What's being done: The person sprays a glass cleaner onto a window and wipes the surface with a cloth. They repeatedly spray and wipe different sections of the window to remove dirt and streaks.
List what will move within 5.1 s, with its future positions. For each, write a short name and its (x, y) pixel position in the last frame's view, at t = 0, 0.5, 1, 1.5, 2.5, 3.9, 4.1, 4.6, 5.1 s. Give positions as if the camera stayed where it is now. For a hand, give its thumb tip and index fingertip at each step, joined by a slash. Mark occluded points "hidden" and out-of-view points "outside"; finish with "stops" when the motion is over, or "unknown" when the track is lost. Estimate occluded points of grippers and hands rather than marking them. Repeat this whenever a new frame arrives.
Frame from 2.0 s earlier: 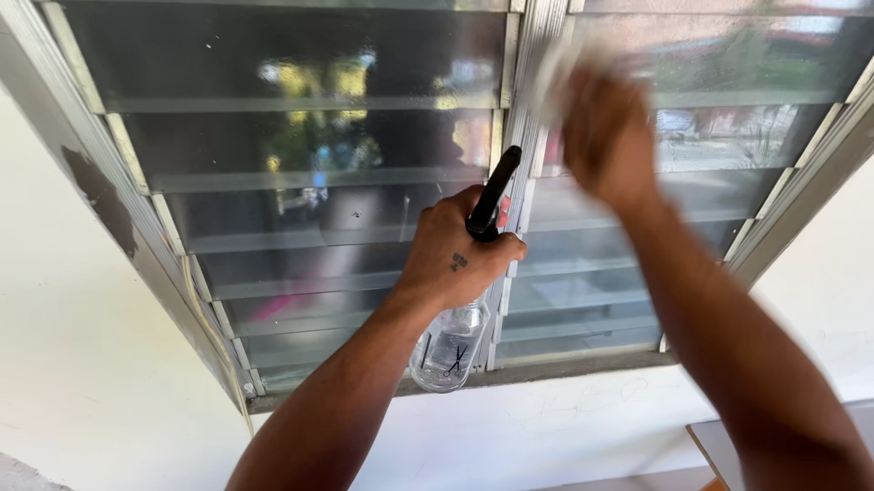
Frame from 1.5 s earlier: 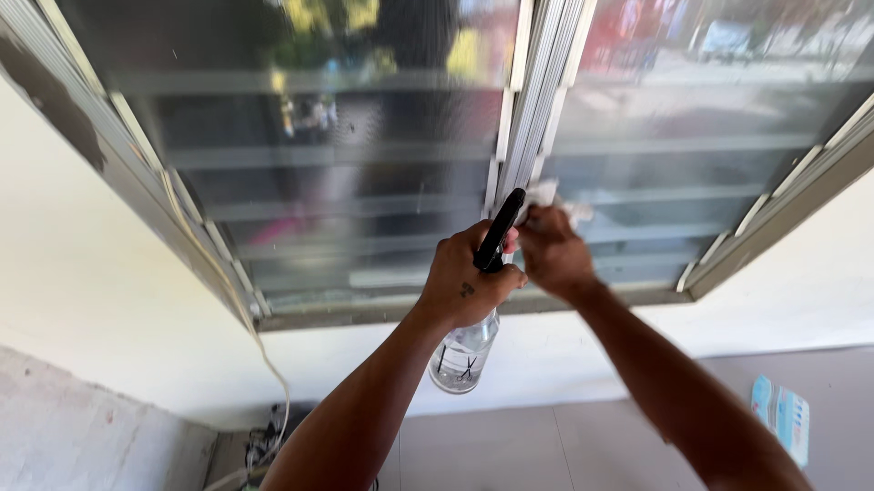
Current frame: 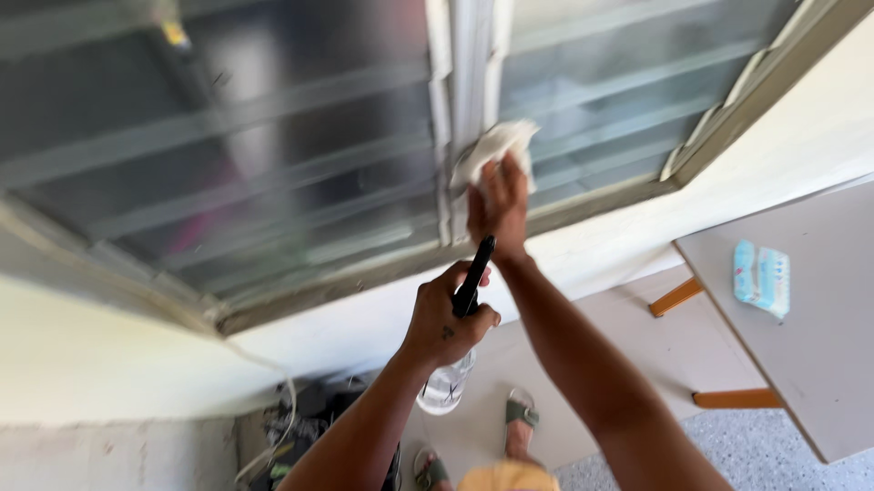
clear spray bottle with black nozzle: (452, 363) (547, 286) (557, 287) (516, 298) (506, 305) (489, 313) (472, 319) (446, 317) (451, 318)
white wiping cloth: (497, 154) (658, 120) (720, 108) (727, 122) (670, 154) (586, 184) (671, 149) (604, 179) (622, 173)
left hand: (493, 316)/(484, 282) (590, 245)/(580, 220) (604, 250)/(595, 227) (563, 267)/(561, 245) (552, 273)/(547, 252) (535, 276)/(529, 255) (517, 280)/(506, 266) (489, 280)/(481, 265) (498, 282)/(489, 266)
right hand: (486, 187)/(493, 162) (614, 138)/(651, 115) (665, 122)/(698, 107) (689, 130)/(713, 122) (646, 151)/(673, 146) (594, 189)/(615, 169) (640, 159)/(666, 149) (580, 179)/(603, 169) (580, 185)/(604, 175)

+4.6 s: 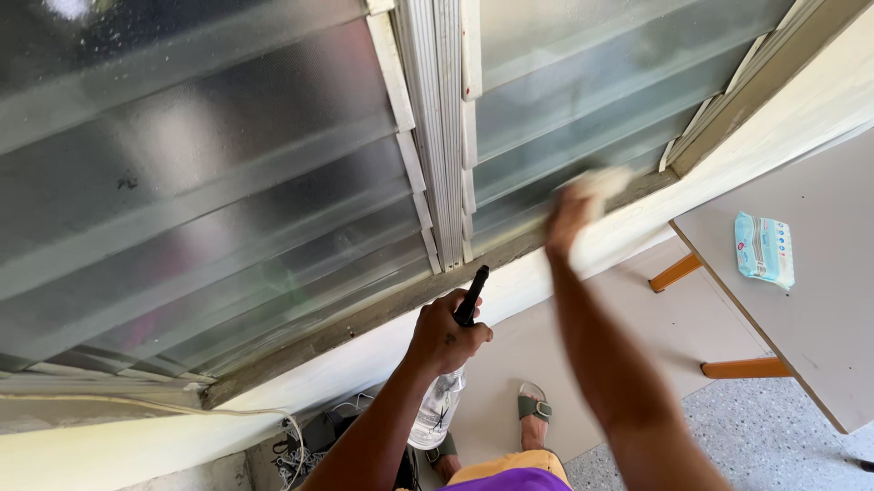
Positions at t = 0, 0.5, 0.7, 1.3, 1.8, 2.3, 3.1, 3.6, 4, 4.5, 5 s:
clear spray bottle with black nozzle: (445, 381) (452, 382) (479, 373) (504, 361) (528, 351) (538, 346) (554, 351) (516, 392) (441, 447) (375, 483) outside
white wiping cloth: (597, 188) (615, 180) (532, 222) (582, 203) (582, 206) (637, 187) (607, 193) (635, 179) (491, 247) (479, 151) (415, 180)
left hand: (489, 333)/(477, 312) (500, 334)/(486, 313) (526, 326)/(510, 306) (551, 315)/(532, 295) (576, 302)/(555, 282) (582, 298)/(560, 281) (596, 301)/(573, 284) (558, 338)/(538, 317) (480, 383)/(464, 355) (419, 418)/(407, 385) (392, 416)/(380, 396)
right hand: (571, 192)/(593, 177) (572, 197)/(595, 182) (524, 234)/(546, 208) (570, 217)/(587, 190) (570, 228)/(585, 200) (614, 202)/(628, 178) (578, 233)/(585, 220) (566, 197)/(573, 194) (476, 261)/(484, 268) (464, 204)/(472, 189) (403, 238)/(380, 223)

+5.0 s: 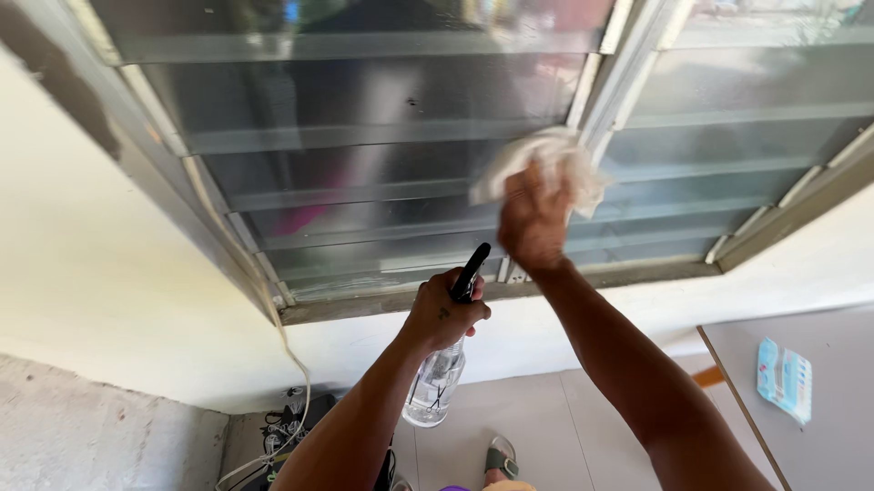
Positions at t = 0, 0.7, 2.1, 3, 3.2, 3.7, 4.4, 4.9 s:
clear spray bottle with black nozzle: (442, 359) (366, 395) (483, 384) (399, 440) (354, 460) (303, 473) (396, 427) (420, 413)
white wiping cloth: (542, 168) (361, 198) (514, 263) (478, 291) (428, 298) (326, 300) (427, 312) (473, 274)
left hand: (487, 313)/(478, 301) (407, 338)/(399, 316) (525, 333)/(512, 316) (433, 385)/(422, 369) (386, 397)/(377, 380) (328, 405)/(317, 381) (430, 374)/(413, 335) (448, 353)/(433, 325)
right hand: (518, 206)/(508, 190) (368, 229)/(357, 221) (517, 292)/(506, 280) (464, 312)/(458, 288) (418, 321)/(408, 292) (331, 327)/(311, 311) (444, 300)/(431, 299) (475, 266)/(477, 254)

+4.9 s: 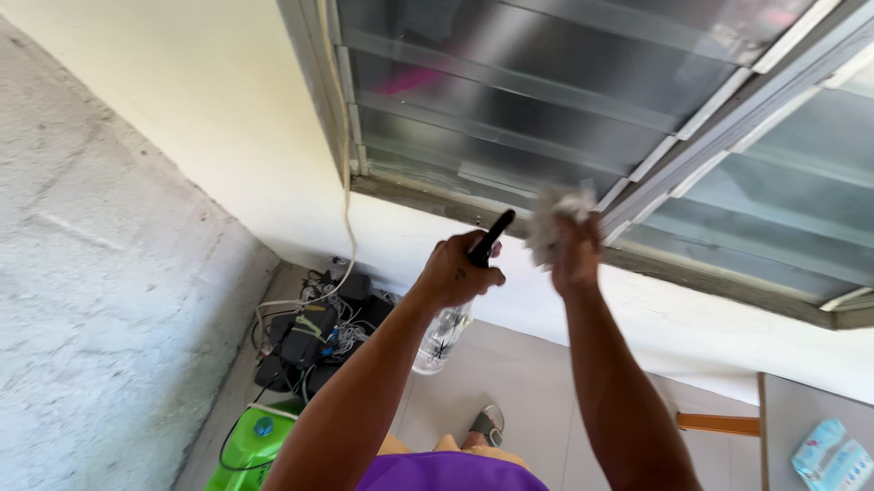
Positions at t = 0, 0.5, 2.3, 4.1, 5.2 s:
clear spray bottle with black nozzle: (451, 319) (371, 308) (305, 298) (341, 269) (348, 239)
white wiping cloth: (557, 221) (578, 201) (418, 186) (538, 69) outside
left hand: (500, 279)/(497, 249) (424, 268)/(423, 243) (350, 267)/(357, 244) (402, 234)/(410, 196) (417, 190)/(428, 139)
right hand: (563, 214)/(570, 204) (557, 196)/(587, 201) (447, 190)/(432, 185) (489, 96)/(497, 75) (393, 15)/outside

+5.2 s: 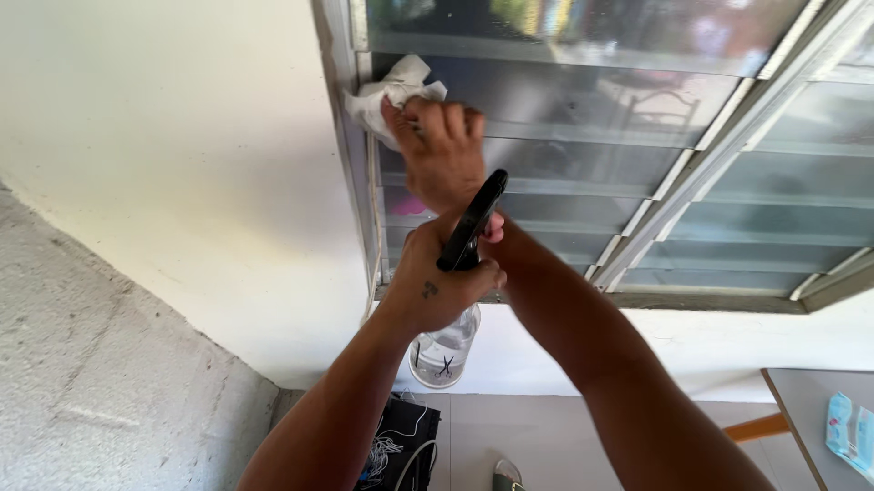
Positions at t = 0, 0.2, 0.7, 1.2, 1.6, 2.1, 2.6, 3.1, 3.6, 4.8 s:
clear spray bottle with black nozzle: (448, 327) (451, 310) (443, 316) (441, 312) (435, 297) (424, 291) (417, 279) (437, 271) (444, 260) (444, 210)
white wiping cloth: (396, 102) (592, 104) (568, 77) (668, 107) (754, 48) (572, 24) outside (701, 37) outside outside
left hand: (497, 273)/(493, 233) (506, 255)/(502, 217) (500, 257)/(492, 212) (504, 256)/(498, 207) (500, 226)/(486, 201) (487, 224)/(479, 169) (477, 205)/(477, 164) (513, 191)/(504, 165) (512, 170)/(505, 137) (494, 120)/(493, 93)
right hand: (420, 146)/(395, 115) (573, 144)/(574, 123) (535, 111)/(541, 87) (638, 136)/(651, 114) (723, 74)/(739, 56) (564, 89)/(567, 45) (484, 62)/(482, 13) (638, 75)/(656, 53) outside outside

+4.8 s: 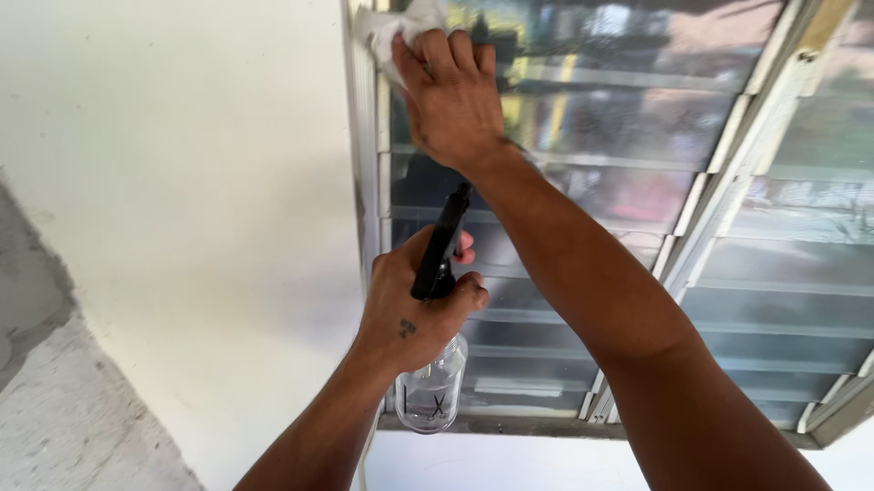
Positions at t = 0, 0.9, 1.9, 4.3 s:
clear spray bottle with black nozzle: (433, 359) (448, 299) (468, 305) outside
white wiping cloth: (403, 37) outside outside outside
left hand: (471, 280)/(469, 258) (481, 202)/(480, 163) (515, 212)/(513, 180) outside
right hand: (441, 95)/(426, 61) outside outside outside

